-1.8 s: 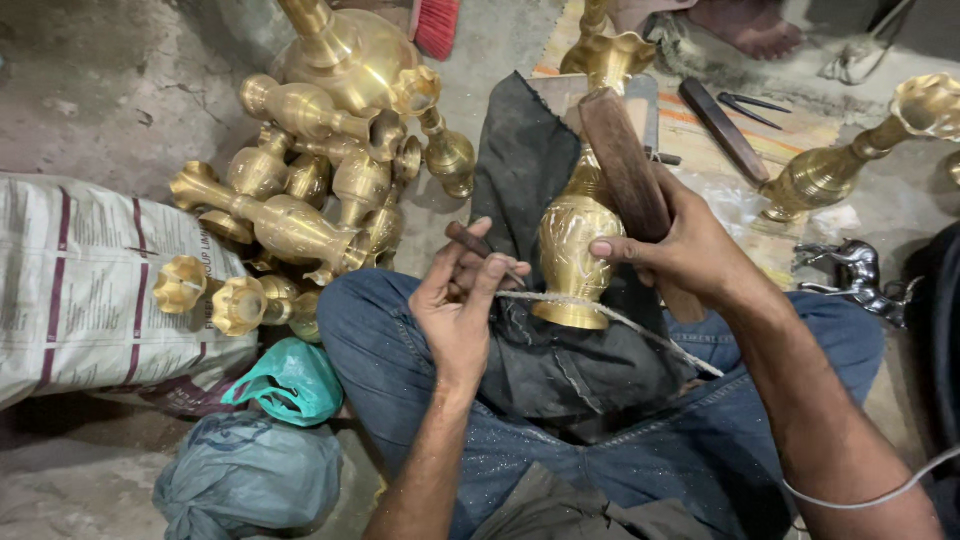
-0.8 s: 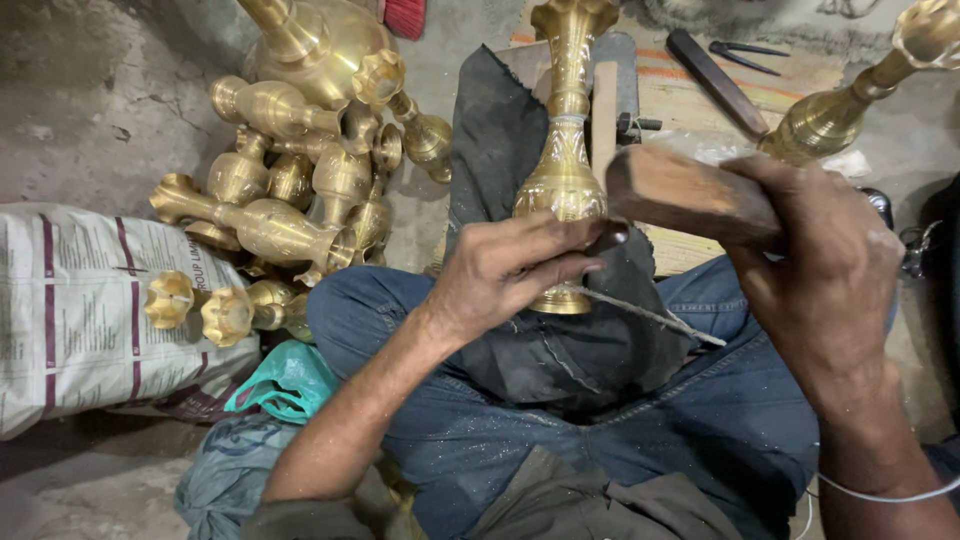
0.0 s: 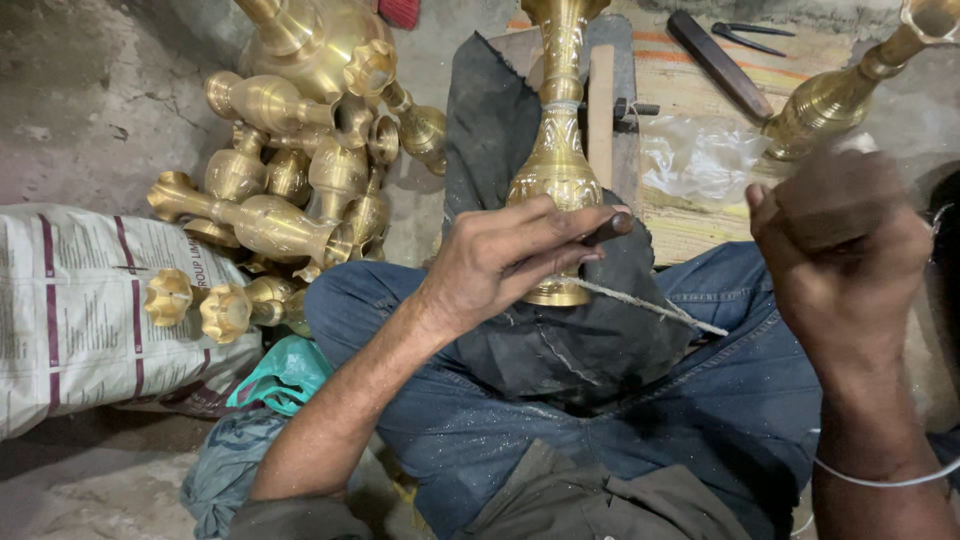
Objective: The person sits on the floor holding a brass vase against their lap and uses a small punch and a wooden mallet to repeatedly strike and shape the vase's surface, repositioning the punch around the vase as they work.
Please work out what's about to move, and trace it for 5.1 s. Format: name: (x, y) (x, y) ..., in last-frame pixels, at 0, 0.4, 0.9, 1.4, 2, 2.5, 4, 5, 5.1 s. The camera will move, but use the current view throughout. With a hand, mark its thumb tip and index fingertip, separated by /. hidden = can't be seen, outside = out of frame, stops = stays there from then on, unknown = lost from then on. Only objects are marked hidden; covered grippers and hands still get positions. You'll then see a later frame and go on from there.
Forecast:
small metal punch: (597, 234) (595, 235) (601, 234) (610, 231) (612, 231) (618, 231) (627, 230) (583, 227) (587, 220)
wooden bar mallet: (837, 202) (745, 215) (743, 214) (806, 211) (748, 220) (813, 214) (769, 217) (739, 145) (829, 60)
left hand: (587, 264)/(605, 209) (587, 264)/(606, 209) (589, 264)/(613, 210) (590, 264)/(618, 211) (596, 260)/(624, 215) (596, 261)/(628, 211) (599, 257)/(629, 214) (583, 245)/(576, 204) (584, 249)/(577, 202)
right hand: (758, 211)/(780, 202) (776, 222)/(795, 195) (767, 219)/(798, 205) (756, 214)/(791, 206) (773, 217)/(804, 221) (783, 232)/(803, 212) (779, 236)/(808, 215) (762, 159)/(781, 116) (759, 163)/(772, 127)

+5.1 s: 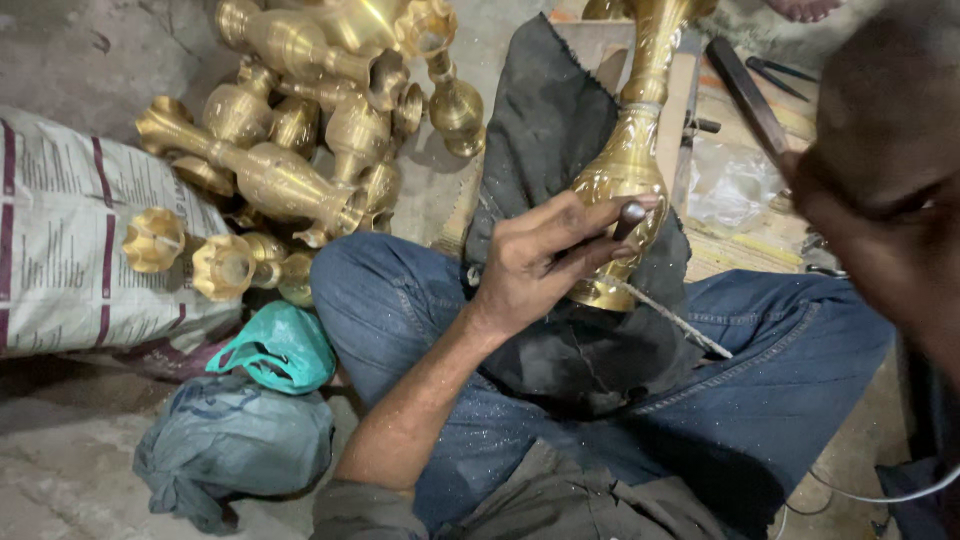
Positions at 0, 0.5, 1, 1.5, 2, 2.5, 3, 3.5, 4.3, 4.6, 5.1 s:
engraved brass vase: (633, 147) (633, 147) (633, 147) (621, 159) (653, 153) stops
small metal punch: (624, 226) (623, 227) (575, 240) (527, 253) (620, 242) (626, 235) (631, 236) (629, 240) (631, 242) (626, 244) (595, 209)
wooden bar mallet: (893, 112) (814, 155) (731, 195) (666, 153) (744, 206) (838, 220) (877, 198) (756, 236) (886, 225) (842, 237) (738, 183)
left hand: (614, 255)/(619, 207) (615, 255)/(622, 207) (606, 260)/(610, 242) (580, 247)/(580, 198) (606, 266)/(614, 220) (605, 264)/(633, 214) (612, 264)/(639, 211) (612, 263)/(644, 215) (611, 266)/(649, 221) (598, 268)/(633, 224) (609, 229)/(598, 182)
right hand: (802, 199)/(822, 166) (808, 218)/(827, 183) (777, 219)/(796, 171) (627, 230)/(634, 149) (746, 237)/(780, 178) (793, 224)/(849, 197) (783, 227)/(824, 211) (797, 250)/(815, 230) (782, 241)/(818, 228) (779, 247)/(815, 228) (749, 198)/(761, 159)

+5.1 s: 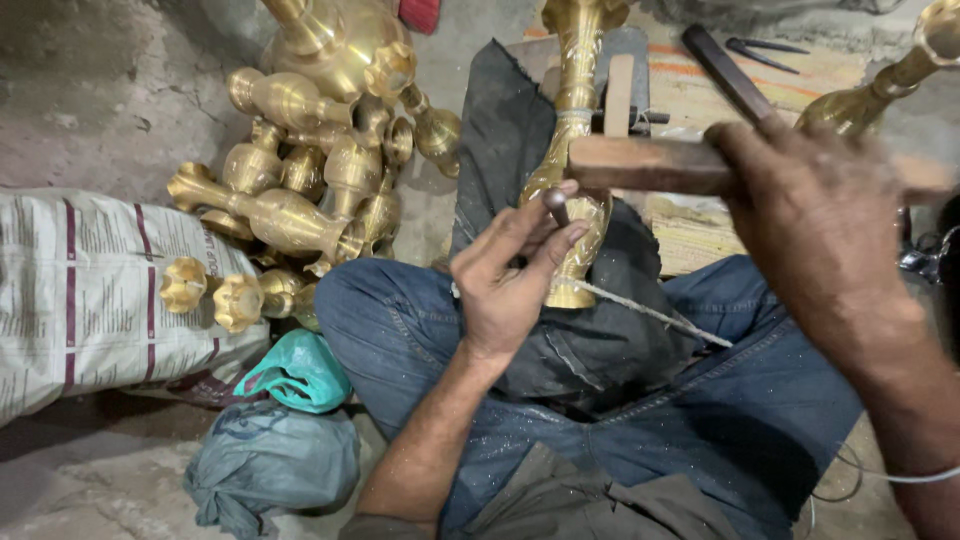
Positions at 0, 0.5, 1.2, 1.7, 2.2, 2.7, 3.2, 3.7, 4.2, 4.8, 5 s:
small metal punch: (559, 212) (570, 210) (574, 206) (579, 210) (584, 210) (588, 212) (593, 215) (598, 217) (607, 221) (606, 230) (600, 233)
wooden bar mallet: (713, 168) (729, 110) (860, 76) (716, 151) (749, 116) (699, 180) (705, 185) (760, 165) (837, 111) (746, 196) (735, 195)
left hand: (577, 229)/(557, 186) (576, 235)/(559, 191) (583, 227)/(562, 186) (584, 235)/(570, 190) (588, 240)/(577, 194) (593, 241)/(587, 221) (595, 243)/(590, 211) (591, 248)/(586, 201) (601, 252)/(600, 199) (602, 254)/(607, 203) (603, 253)/(602, 208)
right hand: (726, 181)/(731, 141) (727, 161)/(754, 101) (763, 140)/(784, 132) (745, 180)/(762, 138) (737, 178)/(770, 127) (746, 192)/(768, 146) (757, 195)/(774, 151) (729, 176)/(775, 136) (782, 174)/(830, 131) (769, 206)/(782, 166) (768, 212)/(784, 176)

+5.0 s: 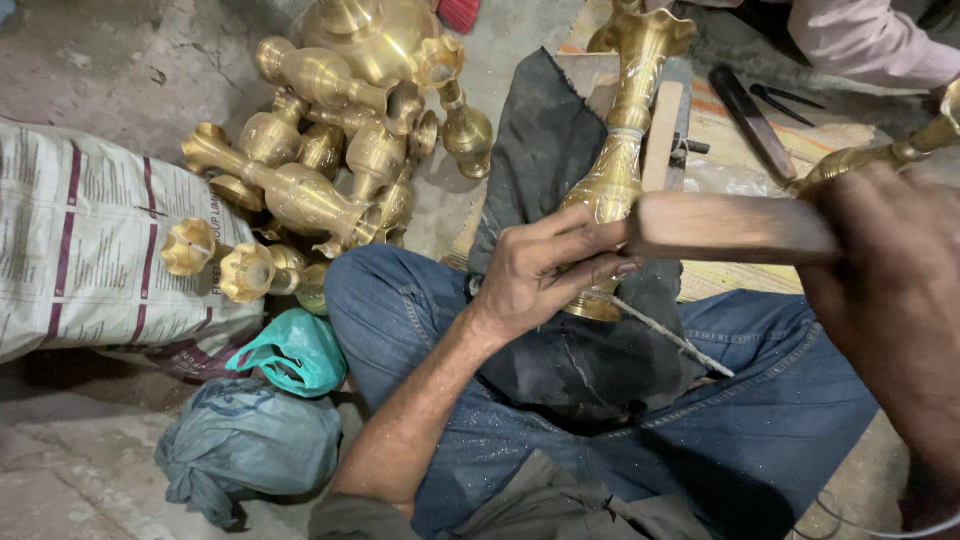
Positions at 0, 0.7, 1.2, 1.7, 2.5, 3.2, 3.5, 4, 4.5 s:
small metal punch: (624, 249) (629, 249) (595, 253) (477, 212) (641, 232) (645, 226) (639, 230) (653, 227) (657, 232)
wooden bar mallet: (758, 229) (802, 221) (723, 239) (761, 200) (744, 209) (854, 221) (757, 229) (798, 231) (894, 253)
left hand: (623, 270)/(632, 226) (613, 274)/(632, 229) (588, 272)/(596, 236) (488, 215)/(475, 180) (625, 267)/(647, 223) (624, 260)/(651, 211) (630, 261)/(652, 217) (628, 260)/(662, 210) (630, 260)/(666, 213)
right hand: (787, 250)/(808, 218) (777, 235)/(824, 192) (758, 253)/(778, 206) (735, 234)/(775, 199) (757, 252)/(780, 194) (778, 228)/(816, 227) (772, 250)/(809, 236) (780, 251)/(827, 246) (783, 263)/(816, 260)

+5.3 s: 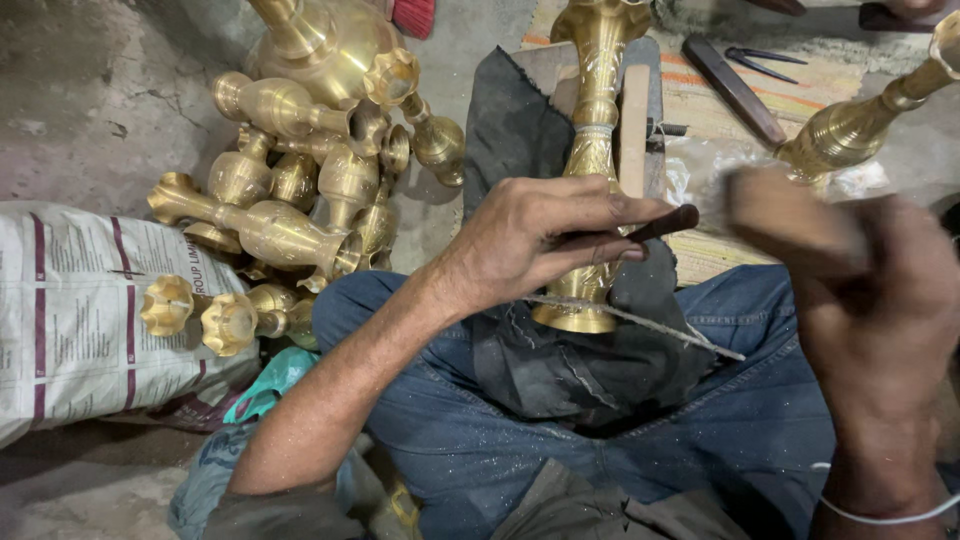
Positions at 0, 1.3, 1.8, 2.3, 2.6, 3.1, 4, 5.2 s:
engraved brass vase: (591, 165) (591, 165) (591, 165) (591, 165) (591, 165) (591, 165) (591, 165) (589, 184)
small metal punch: (654, 228) (662, 231) (667, 233) (667, 234) (669, 234) (669, 235) (667, 244) (570, 220)
wooden bar mallet: (802, 225) (840, 236) (895, 255) (878, 256) (807, 241) (891, 247) (905, 224) (658, 179)
left hand: (629, 265)/(668, 213) (635, 263)/(671, 218) (636, 267)/(679, 222) (634, 265)/(682, 218) (634, 264)/(688, 221) (633, 261)/(690, 221) (633, 264)/(686, 221) (590, 242)/(570, 192)
right hand: (787, 246)/(832, 240) (807, 248)/(845, 248) (814, 243)/(845, 240) (819, 255)/(840, 260) (824, 251)/(851, 250) (829, 239)/(858, 242) (808, 221)/(841, 208) (631, 257)/(651, 183)

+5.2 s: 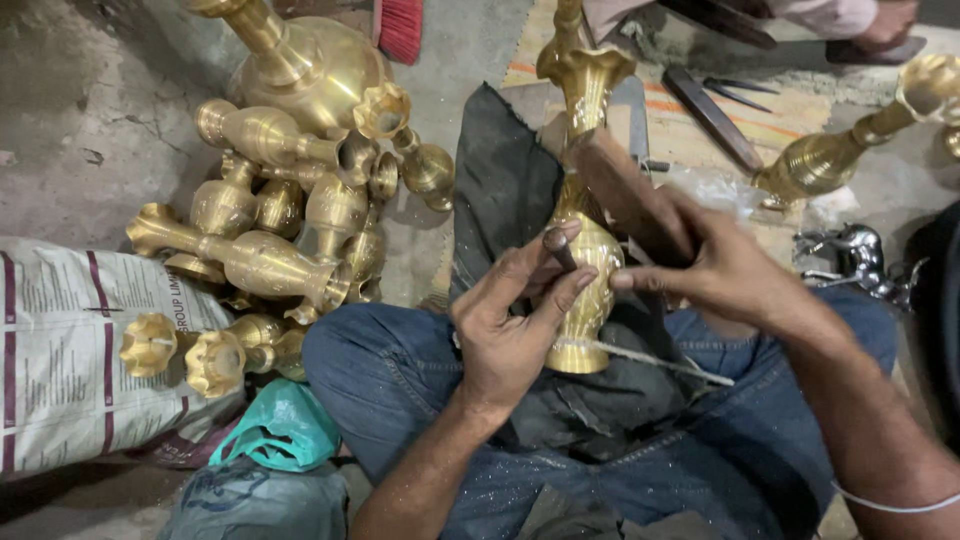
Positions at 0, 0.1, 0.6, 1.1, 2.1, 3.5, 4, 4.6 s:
small metal punch: (564, 255) (568, 260) (573, 251) (570, 245) (587, 252) (596, 243) (599, 245) (602, 251)
wooden bar mallet: (645, 207) (661, 191) (676, 166) (699, 134) (695, 190) (731, 173) (765, 123) (733, 194)
left hand: (584, 276)/(563, 228) (587, 276)/(569, 233) (586, 269)/(567, 232) (588, 269)/(568, 227) (598, 267)/(585, 238) (598, 276)/(593, 226) (597, 280)/(591, 230) (605, 279)/(600, 225)
right hand: (621, 284)/(638, 210) (643, 261)/(675, 215) (733, 170)/(722, 102) (722, 170)/(741, 108) (762, 191)/(758, 131) (752, 206)/(765, 164) (739, 198)/(778, 141) (769, 222)/(776, 179)

